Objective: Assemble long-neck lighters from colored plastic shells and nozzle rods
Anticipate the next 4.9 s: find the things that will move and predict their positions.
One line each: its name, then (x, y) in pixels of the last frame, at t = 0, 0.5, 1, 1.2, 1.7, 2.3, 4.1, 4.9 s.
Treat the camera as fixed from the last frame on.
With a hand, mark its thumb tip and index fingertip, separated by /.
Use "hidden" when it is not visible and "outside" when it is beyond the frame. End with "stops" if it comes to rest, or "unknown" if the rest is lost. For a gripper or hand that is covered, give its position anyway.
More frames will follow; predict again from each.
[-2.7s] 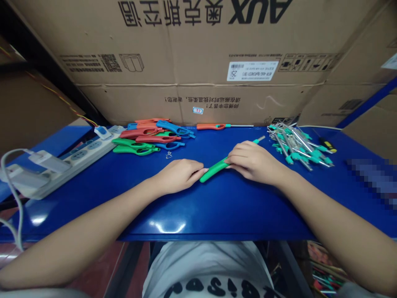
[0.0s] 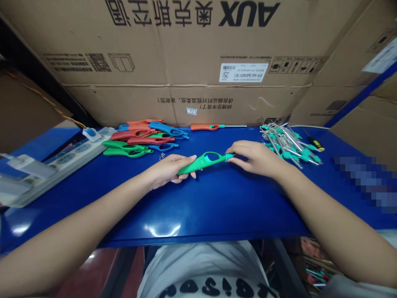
green long-neck lighter: (216, 160) (218, 159) (216, 162) (217, 166) (223, 166) (225, 164) (227, 165) (217, 169)
black and yellow screwdriver: (315, 142) (315, 142) (315, 142) (315, 142) (315, 142) (315, 142) (295, 100) (177, 148)
left hand: (201, 155)/(197, 175) (202, 165)/(204, 157) (202, 171)/(204, 169) (202, 176)/(204, 171) (200, 176)/(205, 162) (198, 173)/(199, 166) (199, 178)/(210, 169) (202, 182)/(213, 180)
right hand: (229, 160)/(226, 157) (226, 160)/(226, 158) (226, 163)/(223, 161) (225, 166)/(223, 165) (230, 166)/(233, 165) (233, 165)/(233, 162) (296, 91)/(287, 98) (174, 137)/(177, 141)

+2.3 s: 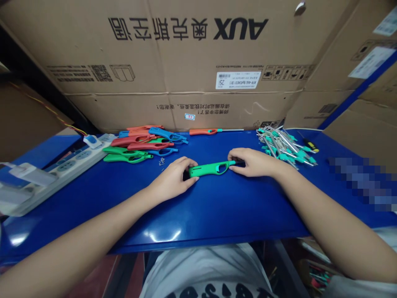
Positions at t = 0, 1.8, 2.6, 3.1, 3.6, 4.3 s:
green long-neck lighter: (223, 167) (225, 168) (216, 172) (229, 173) stops
black and yellow screwdriver: (310, 145) (287, 106) (177, 153) (226, 140) (223, 143) (224, 143)
small metal screw: hidden hidden (155, 172) (204, 167) (200, 172) (202, 170)
left hand: (198, 177)/(198, 170) (198, 182)/(209, 173) (202, 186)/(212, 184) (206, 184)/(210, 173) (209, 178)/(206, 172) (205, 173)/(204, 174)
right hand: (232, 168)/(232, 165) (287, 97)/(280, 103) (173, 142)/(177, 147) (238, 109)/(229, 133) (234, 113)/(226, 134) (233, 114)/(226, 134)

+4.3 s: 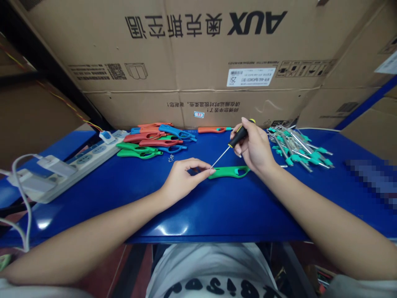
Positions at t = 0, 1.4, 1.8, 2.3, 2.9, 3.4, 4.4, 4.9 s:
green long-neck lighter: (239, 171) (240, 172) (241, 171) (241, 171) (238, 172) (236, 173) (225, 173) (229, 172)
black and yellow screwdriver: (234, 142) (235, 141) (235, 141) (229, 142) (224, 141) (222, 141) (217, 144) (217, 142)
left hand: (215, 171)/(214, 172) (214, 171)/(213, 172) (214, 171)/(213, 174) (215, 177)/(215, 179) (217, 179)/(216, 179) (213, 180)/(216, 167) stops
right hand: (246, 111)/(237, 132) (242, 115)/(237, 132) (241, 117)/(237, 133) (224, 150)/(219, 126) (216, 153)/(220, 117) (216, 149)/(221, 118) (214, 156)/(210, 124) (216, 150)/(210, 122)

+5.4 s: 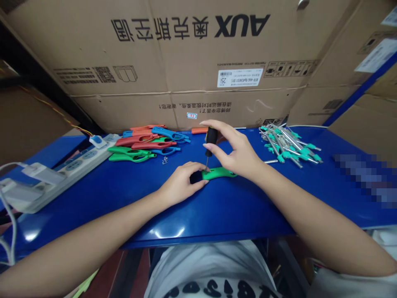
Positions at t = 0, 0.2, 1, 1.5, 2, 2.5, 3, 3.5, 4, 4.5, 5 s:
black and yellow screwdriver: (211, 143) (209, 147) (209, 147) (210, 145) (217, 148) (214, 150) (207, 150) (209, 149) (218, 149) (217, 152) (213, 151)
right hand: (208, 146)/(201, 125) (208, 147)/(198, 129) (209, 143)/(198, 125) (210, 144)/(199, 120) (206, 148)/(204, 131) (213, 140)/(203, 131) (210, 143)/(193, 130) (207, 146)/(196, 131) (207, 145)/(206, 133) (211, 140)/(208, 136) (213, 138)/(203, 132)

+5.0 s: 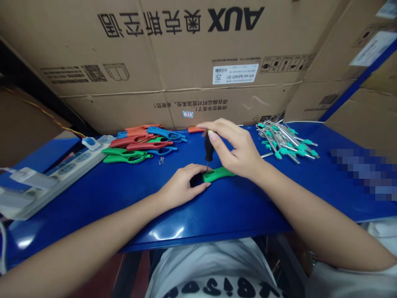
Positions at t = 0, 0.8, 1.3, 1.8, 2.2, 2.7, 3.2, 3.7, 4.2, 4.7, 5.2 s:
right hand: (209, 136)/(198, 131) (204, 146)/(195, 134) (210, 139)/(190, 128) (202, 149)/(196, 131) (203, 155)/(200, 137) (207, 151)/(202, 139) (209, 142)/(192, 129) (204, 145)/(195, 135) (204, 148)/(198, 136) (206, 143)/(196, 134) (200, 151)/(194, 142)

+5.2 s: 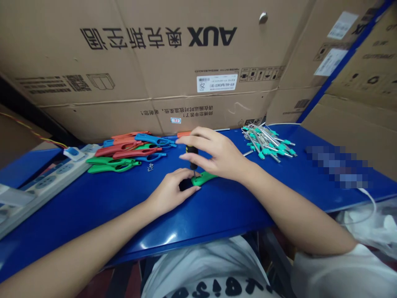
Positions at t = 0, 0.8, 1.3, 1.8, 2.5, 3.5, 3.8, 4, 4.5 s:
green long-neck lighter: (210, 176) (197, 182) (208, 168) (207, 147) (208, 147) (208, 145) (210, 142) (202, 138) (201, 137)
black and yellow screwdriver: (193, 158) (185, 158) (238, 123) (243, 139) stops
orange long-neck lighter: (184, 134) (184, 134) (184, 134) (184, 134) (205, 132) stops
left hand: (199, 187)/(199, 181) (198, 186)/(202, 183) (182, 183)/(186, 176) (189, 152)/(191, 146) (185, 142)/(185, 136) (199, 143)/(199, 137) (205, 145)/(208, 138) (198, 141)/(201, 134) (186, 142)/(188, 137)
right hand: (184, 156)/(178, 148) (177, 160)/(176, 153) (227, 124)/(232, 125) (239, 140)/(238, 131) (239, 137)/(236, 131) (238, 142)/(235, 137) (242, 140)/(241, 136) (241, 144)/(239, 138) (240, 143)/(239, 138)

